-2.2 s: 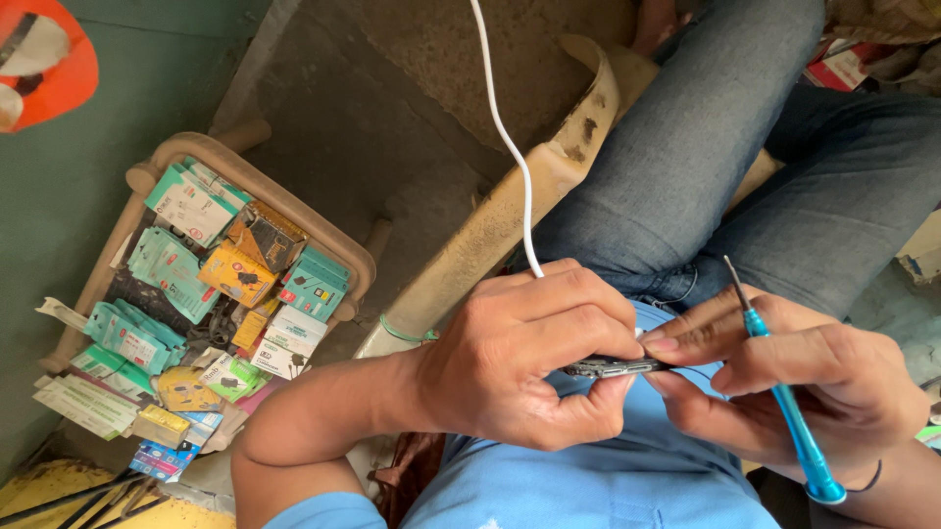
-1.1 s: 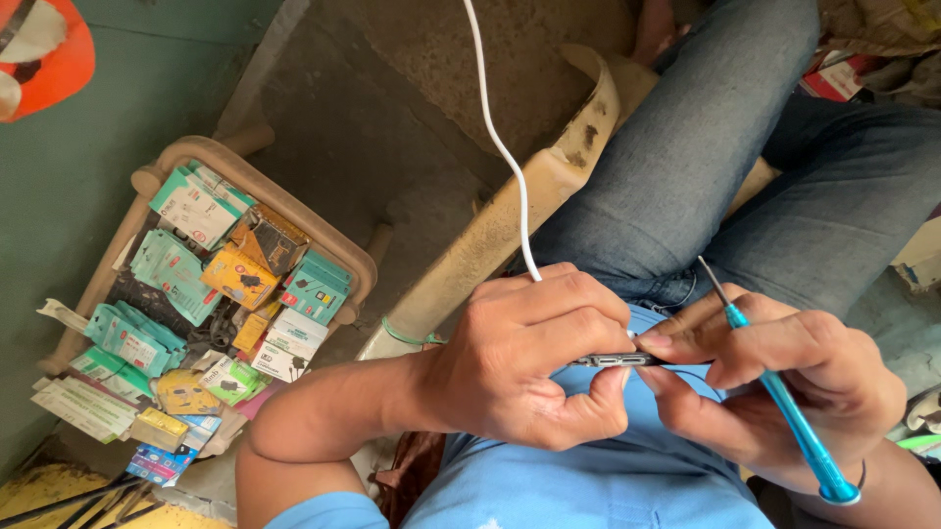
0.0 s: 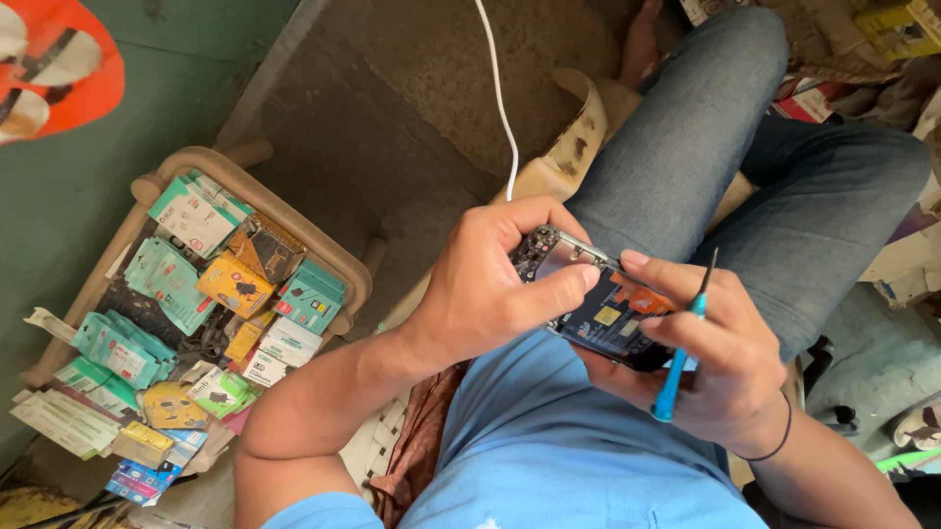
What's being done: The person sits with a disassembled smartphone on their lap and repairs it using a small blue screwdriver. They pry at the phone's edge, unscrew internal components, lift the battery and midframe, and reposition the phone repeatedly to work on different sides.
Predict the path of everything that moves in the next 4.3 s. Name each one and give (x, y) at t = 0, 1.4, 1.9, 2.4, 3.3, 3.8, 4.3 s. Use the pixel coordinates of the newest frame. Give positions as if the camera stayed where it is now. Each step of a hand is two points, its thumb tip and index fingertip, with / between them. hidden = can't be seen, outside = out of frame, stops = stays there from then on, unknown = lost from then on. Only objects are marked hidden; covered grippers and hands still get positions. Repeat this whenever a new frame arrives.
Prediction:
disassembled smartphone: (603, 303) (592, 290) (598, 288) (663, 326) (712, 381) (770, 423) (736, 451)
small blue screwdriver: (684, 345) (684, 378) (675, 396) (818, 381) (864, 363) outside (847, 484)
thin white cable: (498, 96) (628, 111) (727, 87) (837, 59) stops
left hand: (586, 275)/(583, 264) (523, 301)/(617, 199) (644, 317)/(653, 288) (711, 356)/(703, 295) (647, 448)/(757, 329) (691, 489)/(696, 339) outside/(688, 406)
right hand: (580, 345)/(664, 314) (582, 350)/(670, 341) (605, 344)/(668, 364) (721, 360)/(813, 342) (770, 353)/(816, 338) outside/(935, 464) (696, 475)/(850, 471)

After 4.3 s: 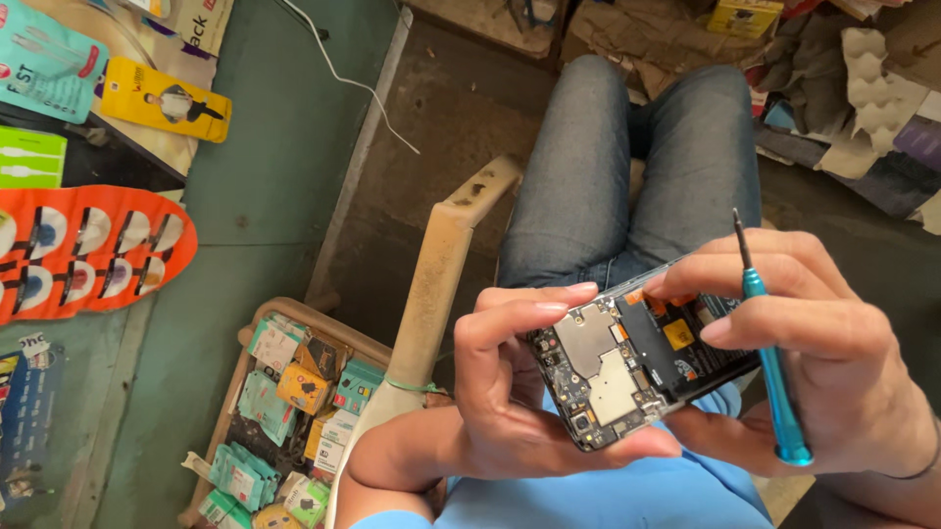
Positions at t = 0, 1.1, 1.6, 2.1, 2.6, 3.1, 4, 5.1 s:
disassembled smartphone: (640, 350) (660, 369) (667, 378) (678, 392) (688, 392) (680, 385) (682, 394) (689, 393)
small blue screwdriver: (769, 350) (772, 364) (783, 357) (811, 370) (891, 276) (828, 371) (826, 366) (839, 358)
left hand: (669, 459)/(545, 306) (664, 473)/(567, 320) (657, 483)/(565, 318) (638, 501)/(567, 315) (623, 499)/(562, 313) (639, 489)/(571, 315) (664, 501)/(588, 334) (678, 501)/(601, 328)
right hand: (658, 410)/(724, 320) (692, 452)/(729, 348) (687, 457)/(750, 320) (708, 486)/(779, 328) outside/(849, 254) (798, 378)/(814, 331) (778, 368)/(785, 332) (795, 354)/(803, 332)

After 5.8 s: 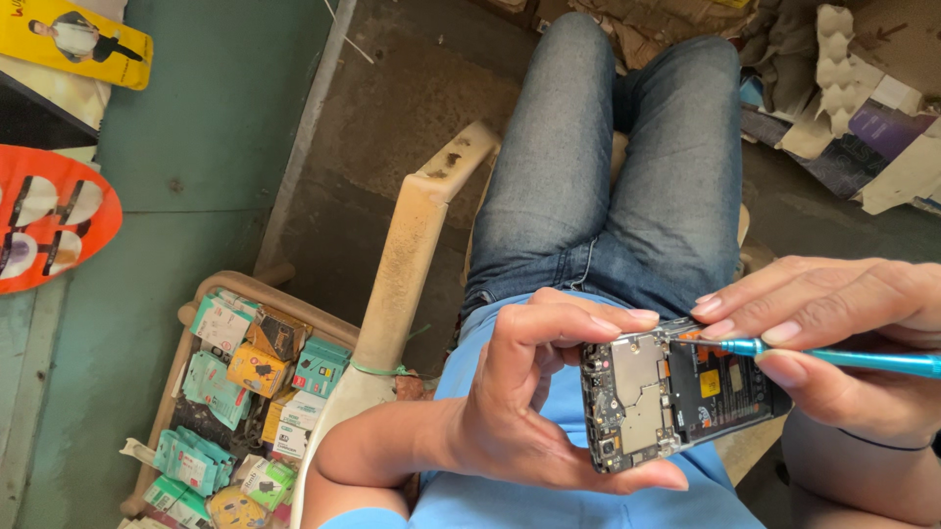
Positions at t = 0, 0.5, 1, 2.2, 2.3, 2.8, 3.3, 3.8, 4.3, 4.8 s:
disassembled smartphone: (681, 391) (682, 394) (682, 395) (660, 372) (634, 342) (522, 220) (533, 224) (519, 218) stops
small blue screwdriver: (826, 357) (832, 355) (842, 359) (807, 309) (769, 276) (648, 177) (646, 191) (639, 177) stops
left hand: (665, 494)/(599, 329) (663, 494)/(604, 339) (677, 493)/(610, 353) (654, 473)/(566, 306) (628, 447)/(535, 278) (532, 326)/(420, 164) (540, 319)/(434, 175) (537, 318)/(421, 168) (537, 316)/(425, 170) (530, 320)/(424, 165)
right hand: (779, 352)/(790, 333) (789, 356)/(793, 336) (801, 360)/(804, 334) (765, 303)/(766, 289) (735, 274)/(735, 268) (611, 182)/(620, 183) (611, 196)/(618, 189) (605, 184)/(612, 176) (606, 182)/(613, 178) (607, 177)/(623, 190)

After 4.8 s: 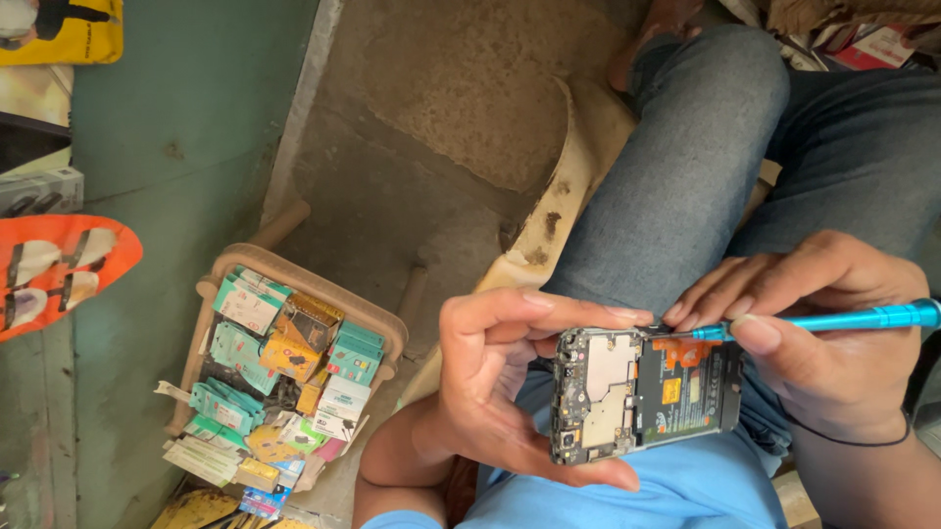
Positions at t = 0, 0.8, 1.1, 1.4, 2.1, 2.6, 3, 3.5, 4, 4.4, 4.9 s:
disassembled smartphone: (645, 392) (642, 398) (642, 400) (638, 401) (619, 401) (606, 398) stops
small blue screwdriver: (801, 323) (800, 323) (797, 317) (800, 318) (801, 362) (802, 398) (802, 381) (807, 371) stops
left hand: (629, 484)/(536, 304) (616, 495)/(536, 295) (609, 494)/(540, 284) (595, 492)/(542, 274) (541, 464)/(551, 265) (537, 453)/(569, 271) (538, 453)/(582, 273) (540, 452)/(583, 273) stops
right hand: (752, 319)/(761, 324) (752, 322)/(757, 326) (748, 314)/(757, 327) (757, 318)/(762, 327) (788, 368)/(732, 327) (720, 385)/(726, 350) (724, 372)/(723, 343) (727, 364)/(725, 346) (728, 360)/(725, 345) (727, 364)/(724, 346) (725, 371)/(722, 347)

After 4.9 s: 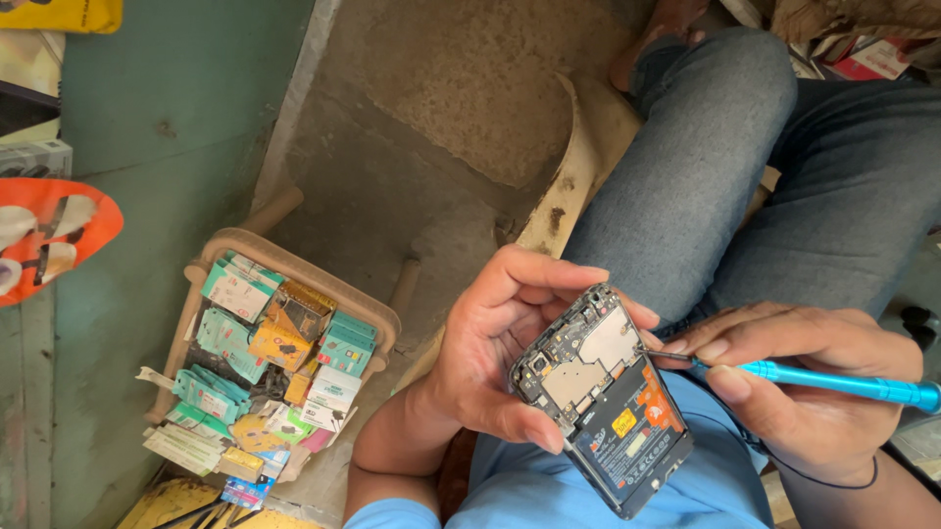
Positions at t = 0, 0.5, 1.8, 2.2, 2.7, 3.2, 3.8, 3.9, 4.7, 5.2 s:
disassembled smartphone: (603, 397) (603, 398) (587, 372) stops
small blue screwdriver: (803, 378) (802, 369) (790, 432) (791, 433) (789, 433) (787, 436) (774, 439) (775, 438) (793, 422) (810, 417)
left hand: (543, 440)/(590, 269) (538, 443)/(590, 272) (509, 370)/(618, 261) (509, 375)/(617, 262) (511, 373)/(616, 266) (515, 379)/(612, 272) (517, 384)/(610, 273) (517, 382)/(610, 274) (514, 374)/(615, 272) (510, 360)/(609, 256)
right hand: (721, 370)/(718, 347) (730, 361)/(721, 346) (705, 390)/(729, 367) (702, 388)/(718, 365) (703, 387)/(719, 364) (701, 390)/(718, 369) (700, 395)/(715, 374) (698, 395)/(709, 375) (717, 385)/(726, 366) (722, 381)/(754, 367)

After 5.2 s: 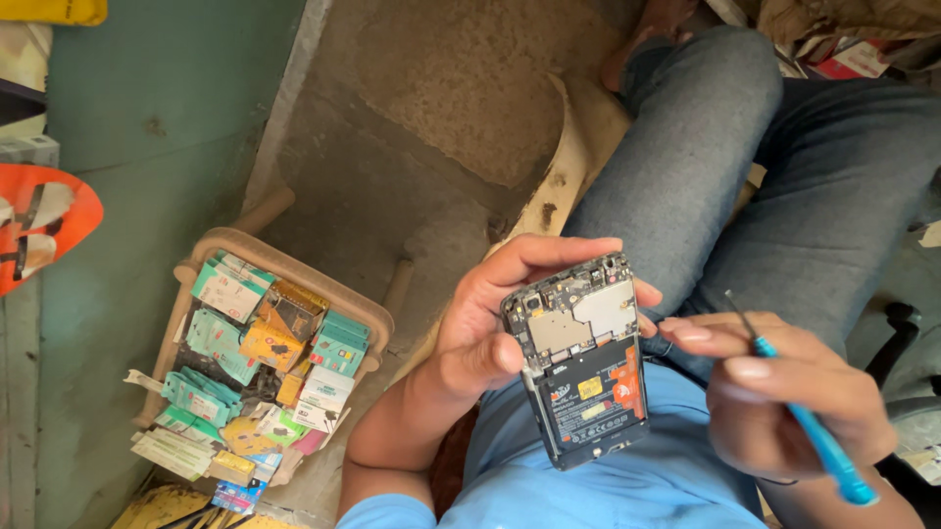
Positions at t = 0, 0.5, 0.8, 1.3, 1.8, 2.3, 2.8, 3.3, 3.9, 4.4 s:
disassembled smartphone: (579, 360) (595, 360) (601, 361) (612, 359) (615, 363) (616, 362) (624, 368) (619, 366) (626, 367) (627, 368)
small blue screwdriver: (800, 407) (771, 416) (772, 416) (786, 404) stops
left hand: (503, 352)/(601, 250) (529, 385)/(603, 252) (544, 405)/(611, 253) (563, 427)/(617, 259) (566, 437)/(620, 265) (570, 437)/(620, 262) (580, 453)/(627, 270) (574, 447)/(623, 267) (596, 463)/(627, 277) (586, 455)/(624, 275)
right hand: (713, 373)/(745, 358) (654, 345)/(717, 350) (654, 344)/(720, 346) (658, 347)/(733, 324) (666, 341)/(761, 344) (663, 343)/(750, 341) (664, 342)/(752, 346) (668, 344)/(752, 346) (659, 347)/(740, 325) (666, 351)/(754, 338)

